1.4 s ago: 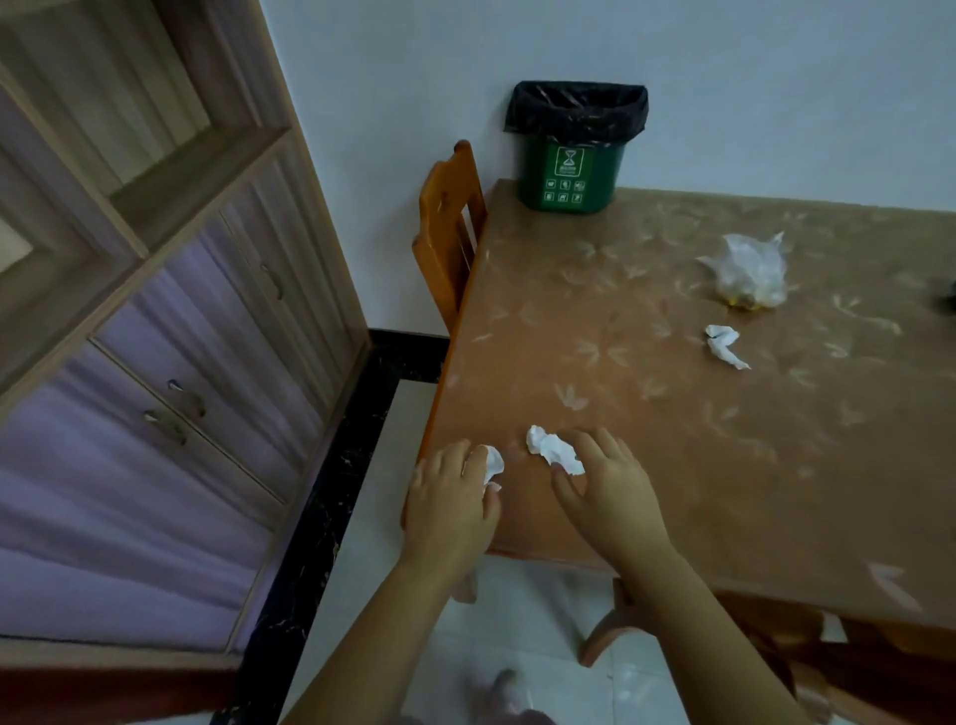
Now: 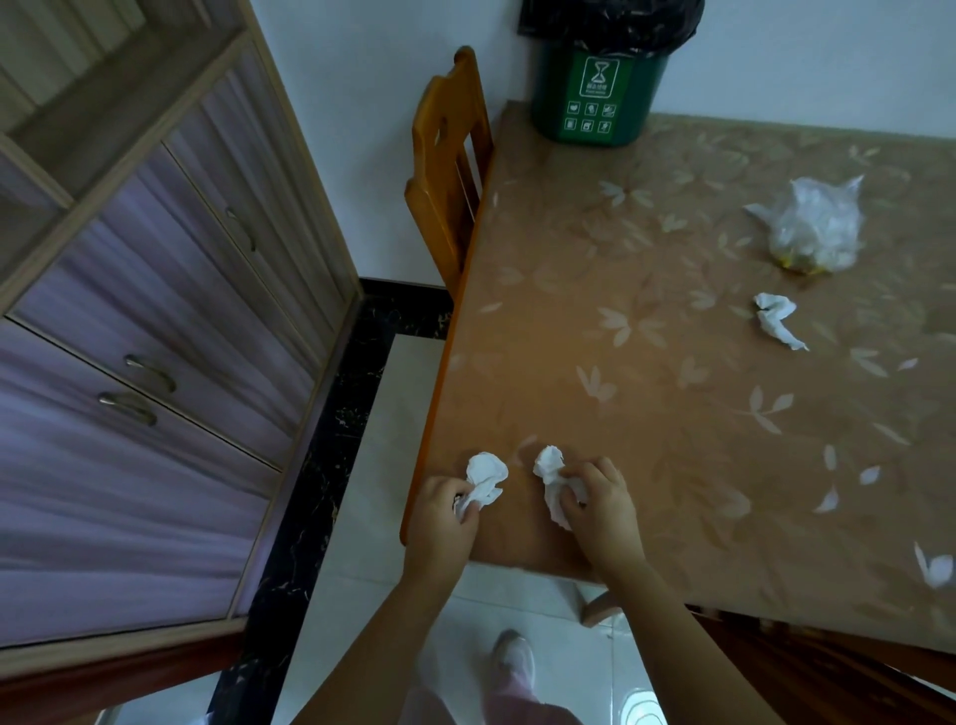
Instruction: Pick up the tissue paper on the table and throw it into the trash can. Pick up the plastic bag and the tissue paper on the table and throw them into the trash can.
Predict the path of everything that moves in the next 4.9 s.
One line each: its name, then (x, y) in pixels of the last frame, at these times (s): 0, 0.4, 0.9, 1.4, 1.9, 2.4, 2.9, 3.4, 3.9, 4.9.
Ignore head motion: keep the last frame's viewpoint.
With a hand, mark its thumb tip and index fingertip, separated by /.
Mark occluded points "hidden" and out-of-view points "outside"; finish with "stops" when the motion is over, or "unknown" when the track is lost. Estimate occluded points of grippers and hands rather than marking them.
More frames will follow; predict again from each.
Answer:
crumpled white tissue: (482, 478) (430, 438) (243, 318) (294, 175) (376, 102) (403, 14) outside outside hidden hidden
crumpled white tissue: (554, 481) (503, 437) (324, 325) (374, 167) (452, 101) (461, 13) outside outside hidden hidden
left hand: (473, 502)/(473, 495) (413, 466)/(411, 454) (200, 347)/(200, 335) (266, 187)/(262, 173) (352, 104)/(352, 90) (379, 15)/outside outside outside outside (523, 65)/(552, 84)
right hand: (568, 490)/(563, 474) (519, 441)/(515, 435) (338, 331)/(328, 319) (385, 175)/(377, 156) (462, 114)/(455, 93) (466, 23)/(461, 4) outside outside outside (522, 133)/(549, 123)

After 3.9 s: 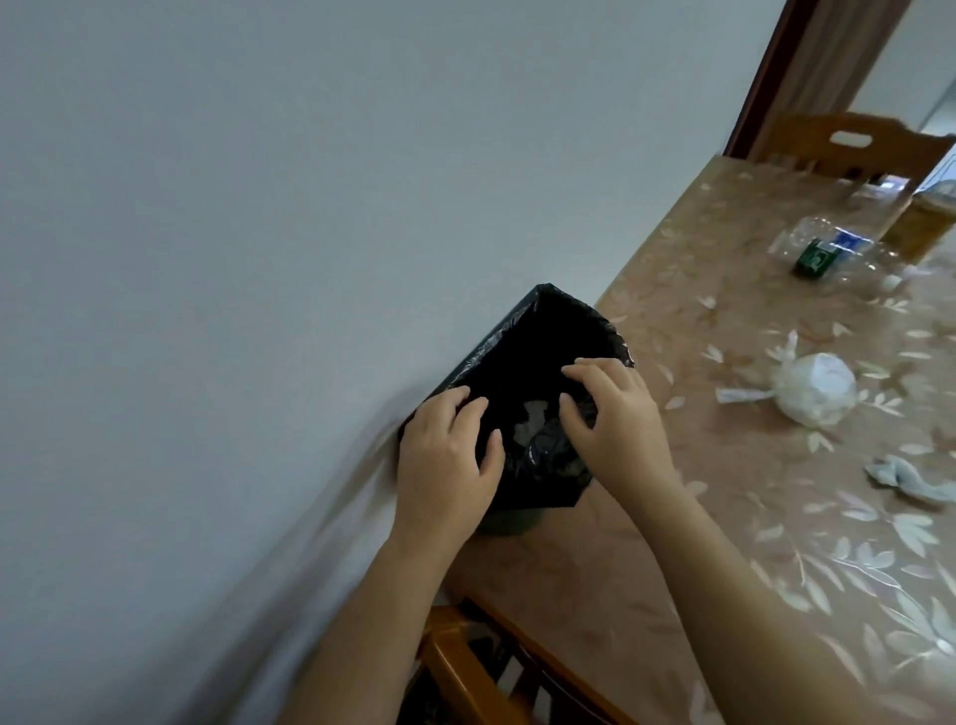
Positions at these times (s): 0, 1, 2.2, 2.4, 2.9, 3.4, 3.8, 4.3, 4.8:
left hand: (495, 427)/(481, 405) outside outside outside outside outside outside outside/(940, 442) (849, 410)/(831, 387)
right hand: (562, 398)/(566, 373) outside outside outside outside outside outside outside outside/(934, 451)

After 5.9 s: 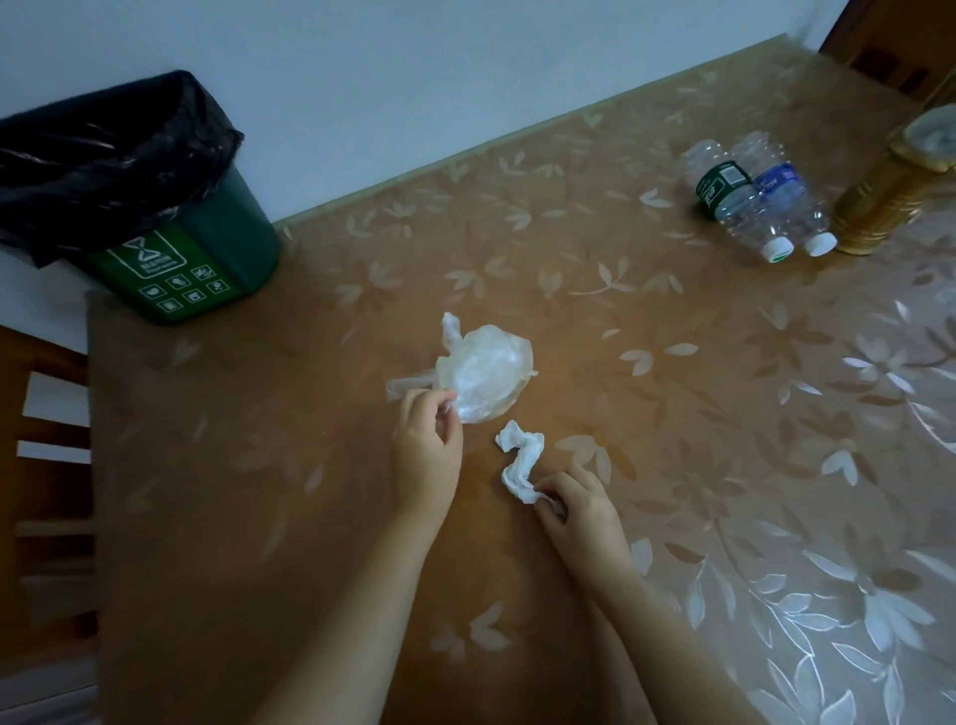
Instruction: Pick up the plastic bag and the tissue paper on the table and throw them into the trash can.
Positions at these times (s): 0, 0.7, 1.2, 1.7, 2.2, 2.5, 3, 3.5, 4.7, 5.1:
twisted white tissue: (521, 463) (506, 615) outside hidden hidden hidden outside outside outside outside
small knotted plastic bag: (484, 372) (424, 633) outside hidden hidden hidden outside outside outside hidden
left hand: (448, 410)/(453, 394) (385, 621)/(393, 627) outside unknown
right hand: (543, 501)/(537, 495) (534, 615)/(529, 633) outside unknown

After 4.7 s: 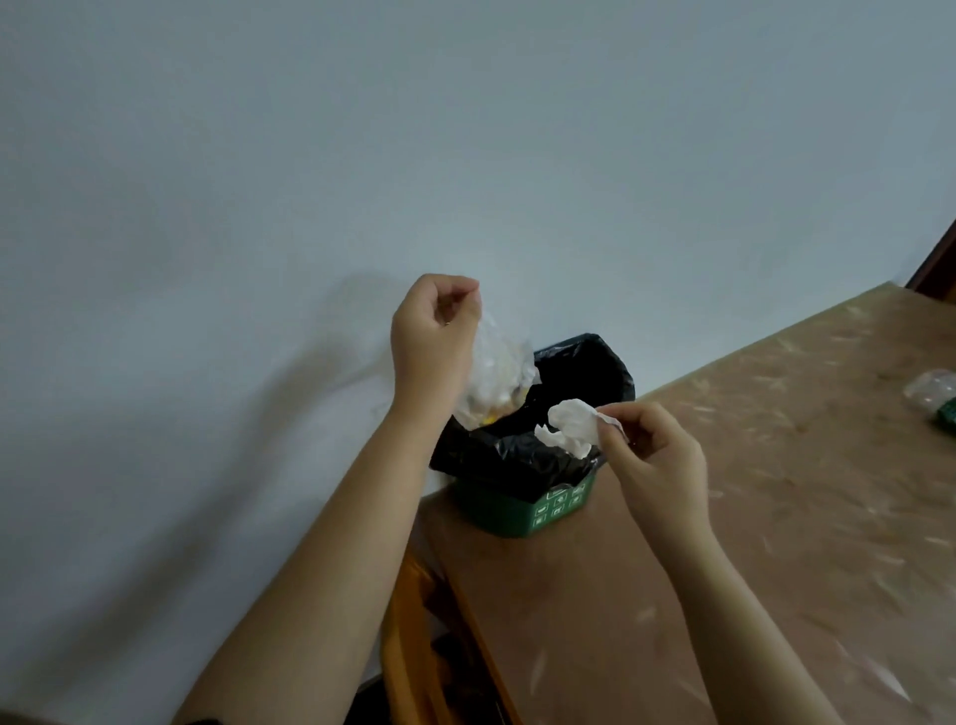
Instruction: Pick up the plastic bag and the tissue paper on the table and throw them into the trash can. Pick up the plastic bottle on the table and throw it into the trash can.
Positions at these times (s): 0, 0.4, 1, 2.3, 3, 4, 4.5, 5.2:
twisted white tissue: (571, 426) (575, 423) (525, 424) hidden hidden hidden hidden hidden
left hand: (471, 294)/(475, 285) (496, 378)/(499, 368) (486, 438)/(479, 415) outside unknown
right hand: (599, 422)/(595, 419) (597, 426)/(591, 420) (548, 402)/(550, 386) outside unknown

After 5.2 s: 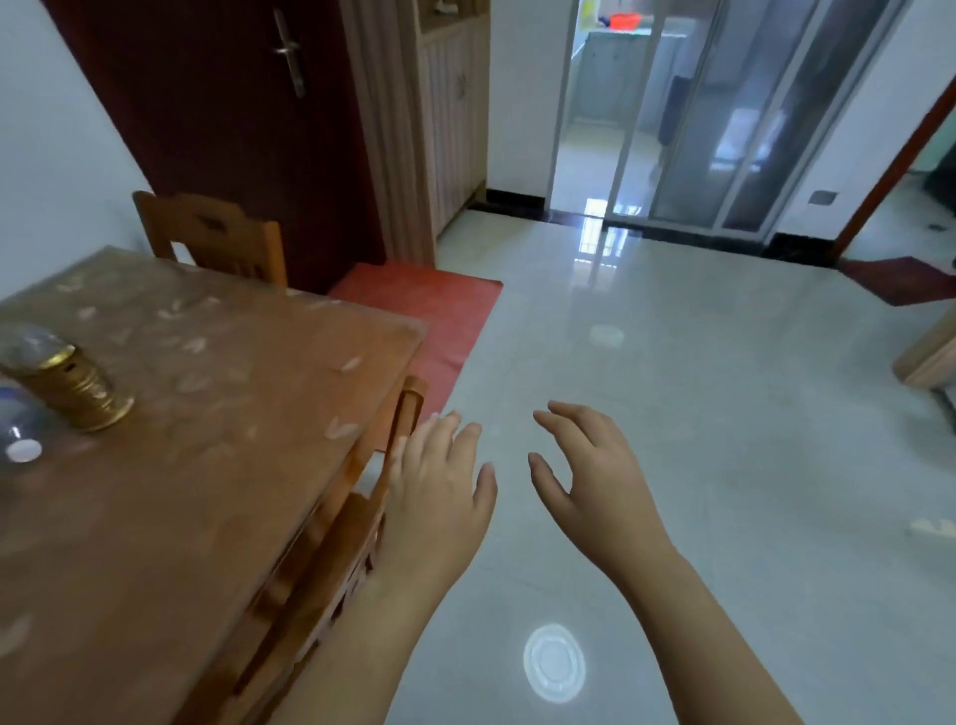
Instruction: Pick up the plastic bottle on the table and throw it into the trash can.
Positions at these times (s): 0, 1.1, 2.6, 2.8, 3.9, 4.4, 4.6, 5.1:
green-label plastic bottle: outside outside outside outside outside (41, 471) stops
blue-label plastic bottle: (15, 419) (15, 419) (15, 419) (15, 419) (2, 419) (56, 432) stops
left hand: (483, 466)/(472, 433) (315, 274)/(295, 280) outside outside (20, 480)/outside (117, 475)/(92, 471) stops
right hand: (538, 451)/(540, 420) (343, 246)/(328, 242) (48, 460)/(9, 448) (38, 467)/outside (51, 441)/(16, 428) (137, 458)/(113, 444) (142, 451)/(122, 430) (126, 442)/(115, 423)

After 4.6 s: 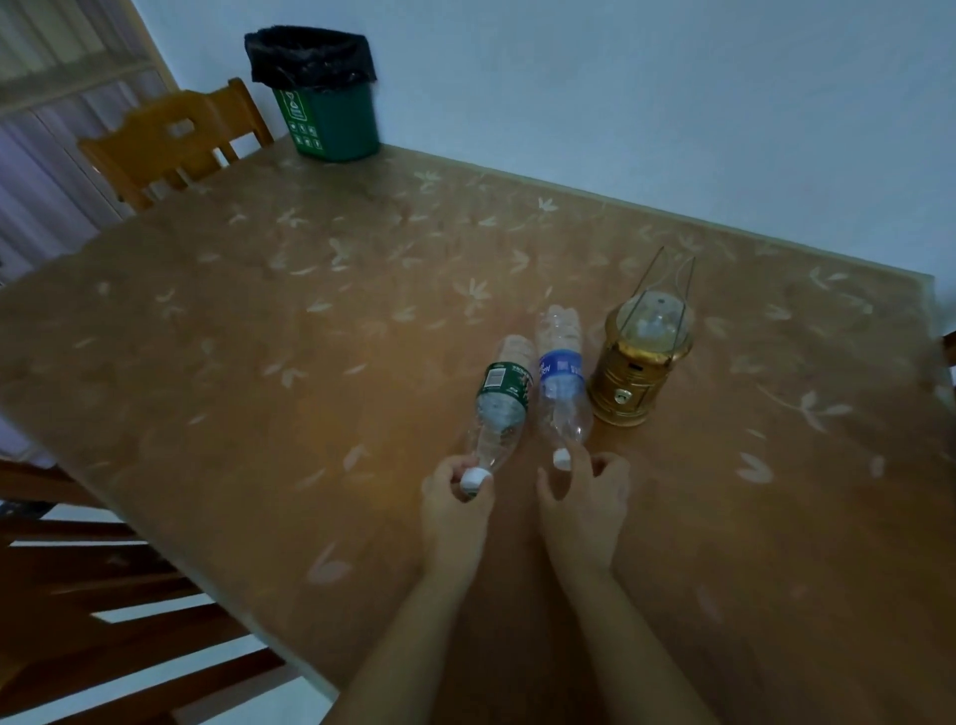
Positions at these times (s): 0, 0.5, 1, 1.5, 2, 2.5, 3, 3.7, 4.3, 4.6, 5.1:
green-label plastic bottle: (502, 399) (505, 394) (499, 423) (395, 511) outside hidden outside outside outside outside outside
blue-label plastic bottle: (562, 381) (567, 378) (583, 430) (504, 553) outside outside outside outside outside outside (17, 90)
left hand: (488, 477)/(481, 463) (493, 472)/(487, 456) (482, 513)/(472, 496) (348, 703)/(308, 721) outside unknown
right hand: (539, 478)/(566, 447) (555, 452)/(581, 431) (593, 496)/(611, 465) (537, 665)/(546, 629) outside unknown

